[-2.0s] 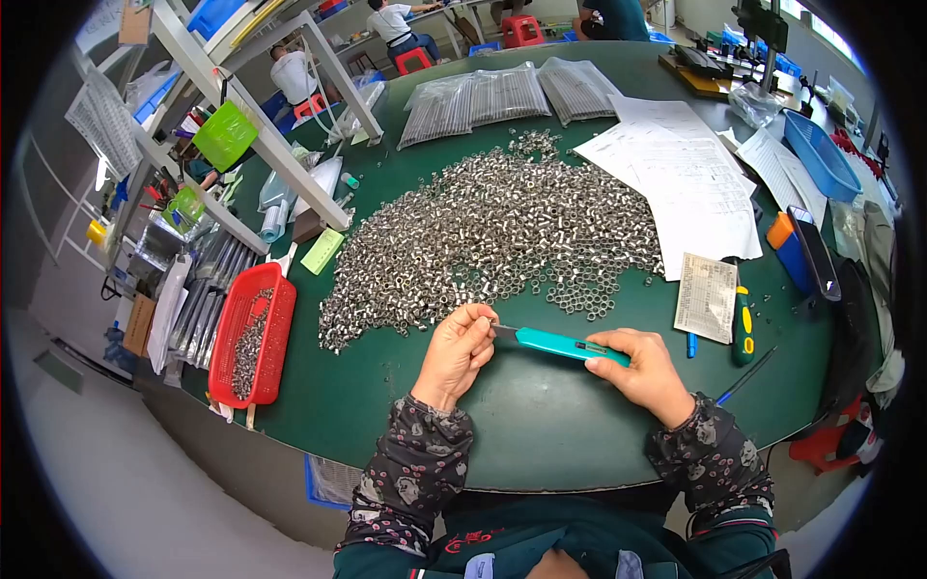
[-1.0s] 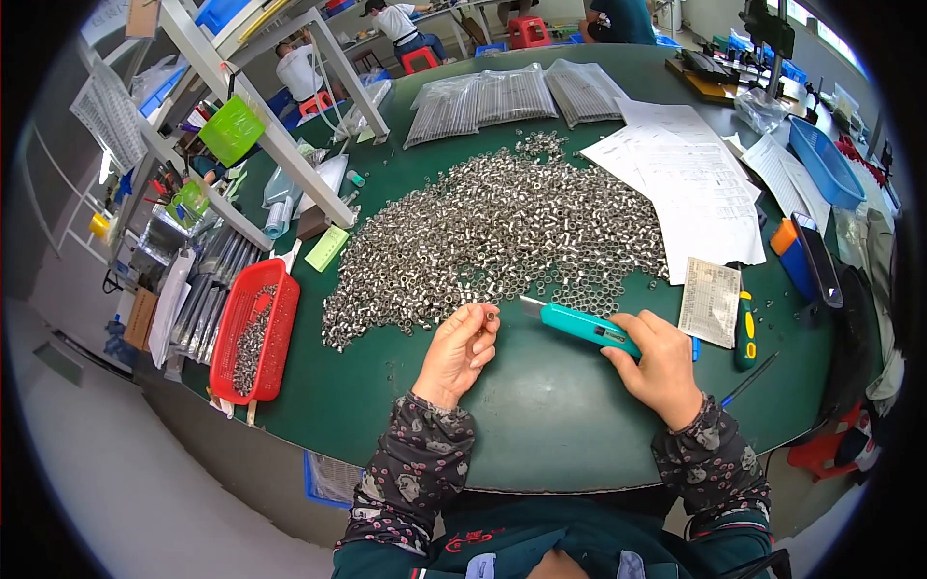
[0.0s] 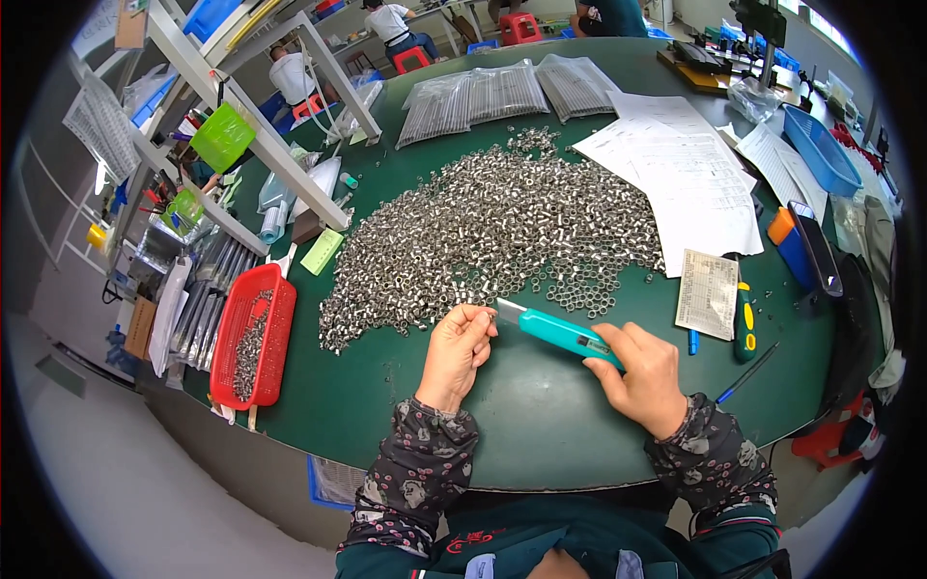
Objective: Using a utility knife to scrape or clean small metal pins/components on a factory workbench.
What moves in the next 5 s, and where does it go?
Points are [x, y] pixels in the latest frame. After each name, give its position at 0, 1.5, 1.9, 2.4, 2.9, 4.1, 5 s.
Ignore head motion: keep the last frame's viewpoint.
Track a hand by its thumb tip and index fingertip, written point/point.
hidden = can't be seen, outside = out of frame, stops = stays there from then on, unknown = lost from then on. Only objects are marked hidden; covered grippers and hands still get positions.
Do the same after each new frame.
teal utility knife: [566, 336] [570, 345] [595, 306] [598, 296] [593, 302] [565, 350] [562, 351]
small metal ring: [492, 316] [499, 316] [494, 313] [529, 288] hidden hidden hidden
small metal ring: hidden hidden hidden hidden [509, 297] [488, 328] [488, 337]
left hand: [483, 314]/[490, 312] [492, 318]/[497, 308] [488, 316]/[493, 308] [525, 294]/[521, 285] [505, 295]/[503, 298] [479, 318]/[489, 321] [479, 316]/[490, 333]
right hand: [593, 362]/[602, 333] [591, 367]/[591, 345] [614, 338]/[624, 309] [616, 328]/[628, 300] [612, 330]/[623, 304] [587, 368]/[590, 346] [589, 369]/[593, 345]

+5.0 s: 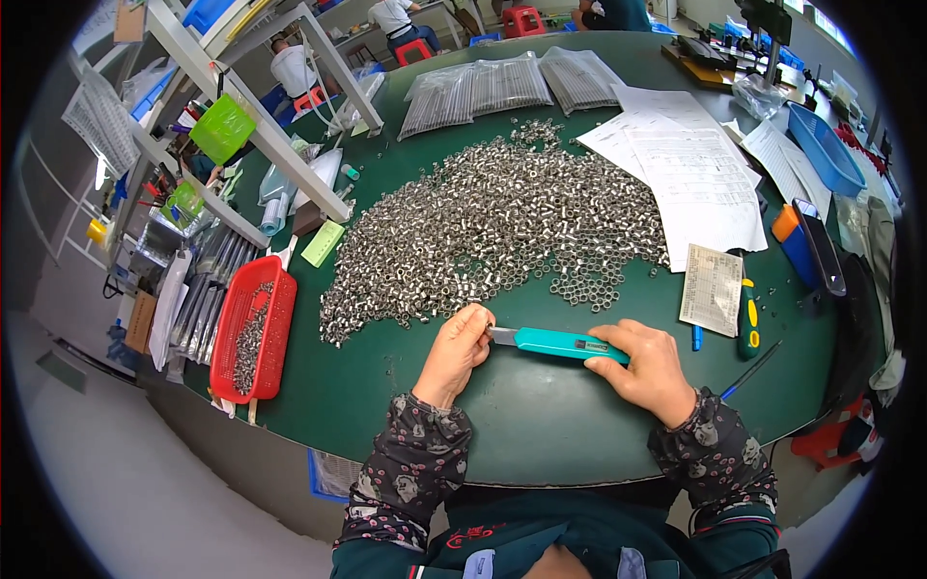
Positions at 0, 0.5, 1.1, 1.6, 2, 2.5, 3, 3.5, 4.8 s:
teal utility knife: [565, 345] [570, 347] [577, 347] [571, 338] [564, 346] [565, 334] [582, 318] [570, 338] [570, 341]
small metal ring: [490, 330] [491, 344] [507, 353] [485, 314] [488, 319] [489, 317] [481, 304] [487, 309] [492, 315]
left hand: [480, 309]/[491, 326] [489, 323]/[489, 345] [506, 339]/[497, 363] [476, 314]/[480, 308] [482, 317]/[482, 310] [480, 314]/[488, 311] [471, 307]/[483, 300] [478, 312]/[489, 302] [487, 317]/[487, 311]
right hand: [592, 363]/[595, 339] [601, 362]/[603, 333] [626, 347]/[617, 326] [596, 362]/[600, 335] [589, 366]/[589, 352] [593, 358]/[600, 329] [606, 344]/[615, 316] [592, 360]/[597, 336] [591, 369]/[596, 350]

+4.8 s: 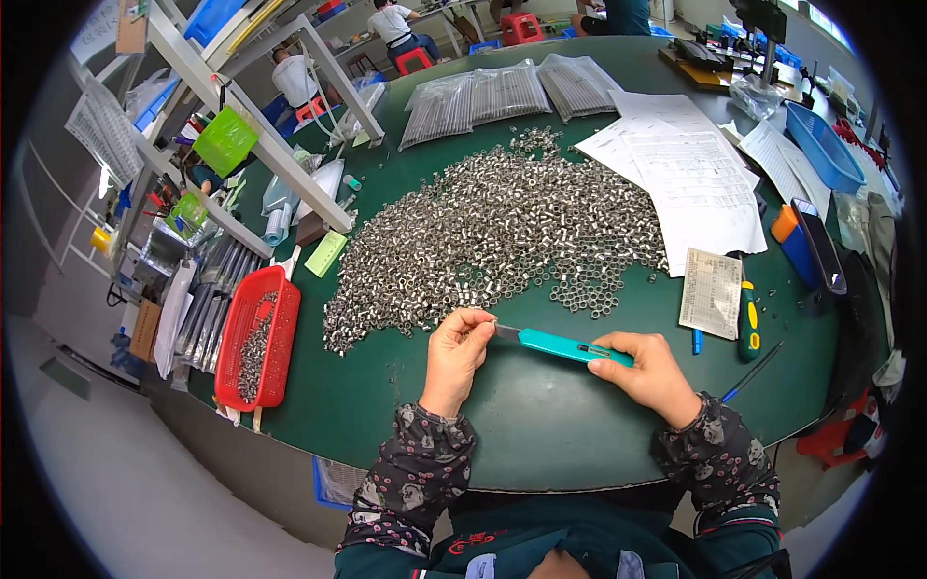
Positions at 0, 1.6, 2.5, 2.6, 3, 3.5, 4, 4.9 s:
teal utility knife: [571, 347] [570, 345] [568, 346] [568, 346] [581, 319] [578, 330] [571, 340] [588, 307]
left hand: [488, 324]/[489, 318] [485, 321]/[488, 313] [483, 321]/[485, 313] [483, 321]/[485, 314] [480, 320]/[484, 315] [479, 318]/[481, 312] [484, 322]/[489, 316] [501, 297]/[494, 300]
right hand: [592, 374]/[597, 356] [591, 366]/[596, 347] [588, 367]/[595, 349] [588, 367]/[594, 350] [600, 357]/[613, 333] [605, 355]/[613, 328] [599, 356]/[607, 331] [609, 338]/[620, 311]

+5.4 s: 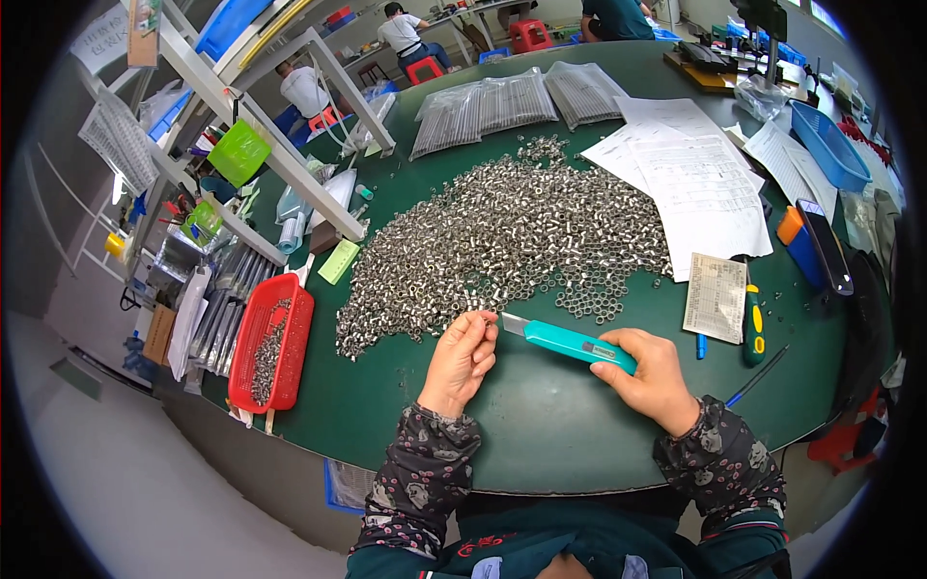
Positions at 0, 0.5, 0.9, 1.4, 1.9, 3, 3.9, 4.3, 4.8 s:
small metal ring: [485, 318] [494, 324] [501, 328] [493, 325] [497, 324] [494, 322] [498, 333] stops
left hand: [480, 323]/[489, 315] [486, 324]/[492, 318] [493, 326]/[498, 323] [486, 323]/[494, 321] [491, 326]/[495, 315] [486, 321]/[492, 319] [488, 322]/[499, 325] [487, 321]/[499, 329] [487, 321]/[500, 333]

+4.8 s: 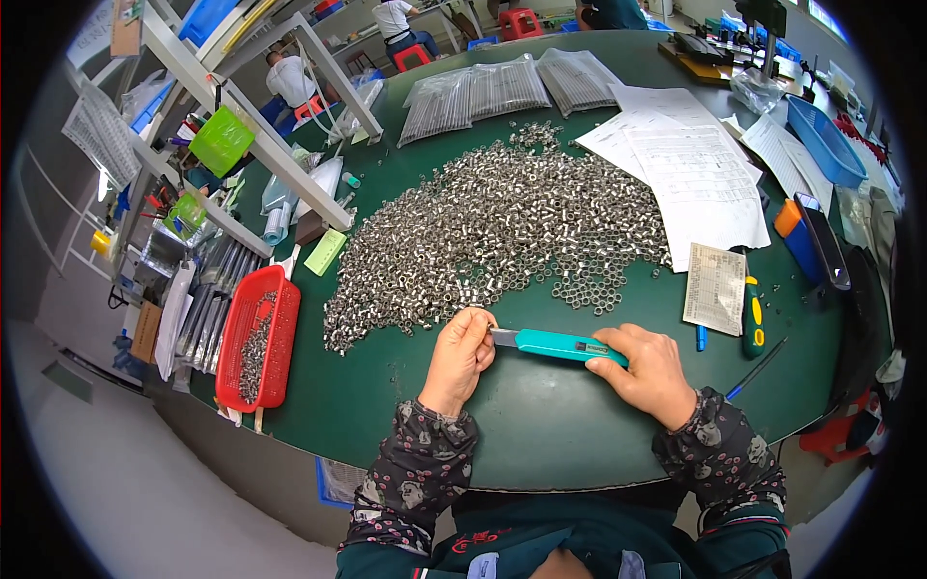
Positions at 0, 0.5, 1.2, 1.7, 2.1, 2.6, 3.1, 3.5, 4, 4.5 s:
teal utility knife: [565, 346] [565, 348] [565, 354] [571, 354] [573, 349] [574, 341] [569, 347] [569, 344] [570, 343] [589, 329]
small metal ring: [490, 329] [489, 331] [488, 346] [499, 359] [500, 346] [491, 318] [493, 325] [493, 327] [493, 329] [489, 321]
left hand: [480, 312]/[493, 325] [479, 311]/[490, 331] [486, 322]/[483, 349] [501, 342]/[488, 364] [491, 324]/[494, 347] [480, 317]/[485, 312] [483, 321]/[488, 318] [482, 319]/[491, 321] [484, 317]/[493, 324] [477, 312]/[491, 325]
right hand: [591, 364]/[599, 346] [592, 366]/[598, 347] [595, 369]/[600, 345] [608, 363]/[611, 335] [615, 362]/[618, 333] [597, 363]/[602, 346] [594, 366]/[596, 356] [595, 362]/[600, 345] [597, 360]/[602, 342] [615, 345]/[620, 321]

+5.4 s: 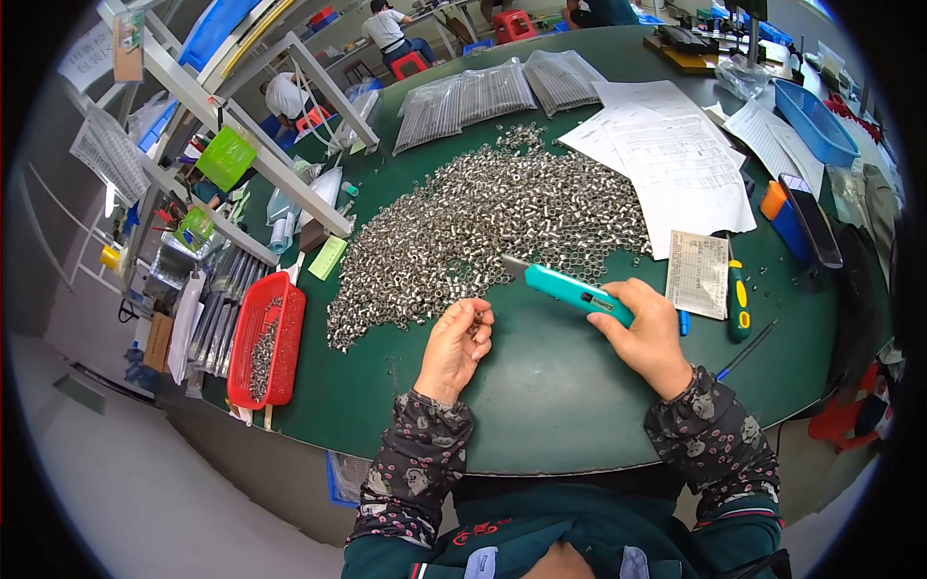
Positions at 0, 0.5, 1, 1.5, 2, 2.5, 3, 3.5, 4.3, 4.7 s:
teal utility knife: [574, 292] [586, 268] [563, 310] [557, 328] [554, 332] [554, 327] [566, 316] [559, 325] [551, 331] [562, 317]
left hand: [466, 304]/[481, 308] [533, 296]/[521, 284] [478, 303]/[480, 298] [467, 305]/[478, 297] [472, 308]/[485, 310] [471, 305]/[484, 320] [469, 305]/[483, 307] [468, 304]/[482, 299] [472, 305]/[489, 318] [467, 302]/[487, 301]
right hand: [596, 318]/[606, 295] [603, 302]/[613, 281] [588, 329]/[596, 309] [576, 352]/[580, 328] [577, 353]/[578, 331] [582, 344]/[585, 317] [588, 339]/[593, 311] [581, 347]/[586, 321] [582, 349]/[584, 321] [584, 342]/[590, 312]

